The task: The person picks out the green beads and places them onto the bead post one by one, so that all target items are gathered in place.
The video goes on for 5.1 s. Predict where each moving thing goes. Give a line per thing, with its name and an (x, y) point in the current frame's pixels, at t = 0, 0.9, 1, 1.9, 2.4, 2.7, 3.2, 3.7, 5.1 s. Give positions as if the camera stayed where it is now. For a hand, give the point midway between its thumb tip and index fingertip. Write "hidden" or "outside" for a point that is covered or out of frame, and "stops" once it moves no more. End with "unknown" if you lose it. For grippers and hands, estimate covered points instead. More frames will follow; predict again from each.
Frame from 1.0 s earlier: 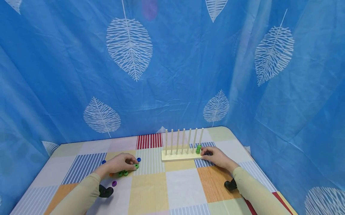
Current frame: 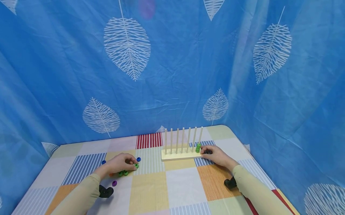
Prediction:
green bead: (136, 165) (136, 166) (136, 165) (139, 148) (148, 138) (154, 134) (163, 129) (170, 126) (194, 124)
left hand: (137, 168) (137, 168) (137, 167) (140, 151) (149, 140) (155, 136) (164, 131) (172, 128) (196, 125)

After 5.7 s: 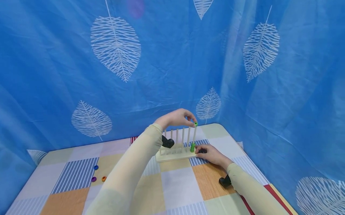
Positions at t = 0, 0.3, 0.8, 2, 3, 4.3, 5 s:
green bead: (196, 124) (196, 125) (196, 126) (193, 142) stops
left hand: (197, 125) (198, 126) (198, 127) (182, 118) (131, 142) (113, 173) (112, 179)

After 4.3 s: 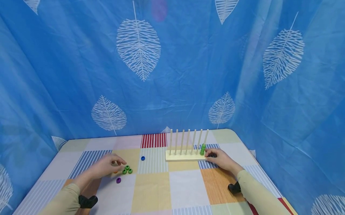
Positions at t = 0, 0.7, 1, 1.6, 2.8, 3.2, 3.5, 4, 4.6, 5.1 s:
green bead: (125, 171) (125, 171) (125, 171) (125, 171) (125, 171) (126, 171) (126, 171) (124, 169) (123, 161) (128, 157)
left hand: (126, 168) (125, 173) (125, 173) (126, 173) (126, 173) (126, 173) (126, 173) (126, 171) (125, 164) (130, 158)

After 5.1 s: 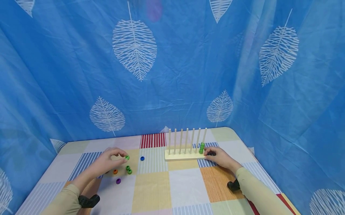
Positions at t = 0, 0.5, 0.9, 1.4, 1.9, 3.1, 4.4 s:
green bead: (127, 158) (133, 150) (141, 144) (153, 138) (163, 133) (188, 125) (204, 126)
left hand: (128, 159) (135, 152) (142, 146) (154, 139) (165, 135) (191, 127) (206, 127)

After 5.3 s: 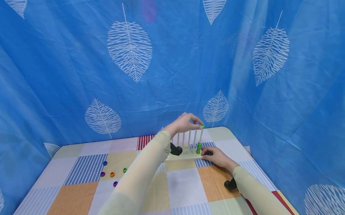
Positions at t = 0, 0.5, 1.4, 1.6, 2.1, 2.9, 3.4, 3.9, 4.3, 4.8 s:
green bead: (202, 127) (202, 128) (200, 142) stops
left hand: (204, 127) (204, 128) (187, 120) (175, 121) (157, 131) (142, 142) (133, 155) (127, 167) (125, 169) (125, 171)

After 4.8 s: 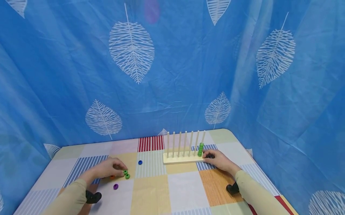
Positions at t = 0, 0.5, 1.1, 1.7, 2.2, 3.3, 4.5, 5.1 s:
green bead: (126, 173) (126, 172) (126, 172) (126, 172) (126, 172) (138, 151) (167, 138) (180, 132)
left hand: (126, 173) (126, 173) (127, 173) (127, 173) (127, 173) (139, 152) (168, 139) (181, 135)

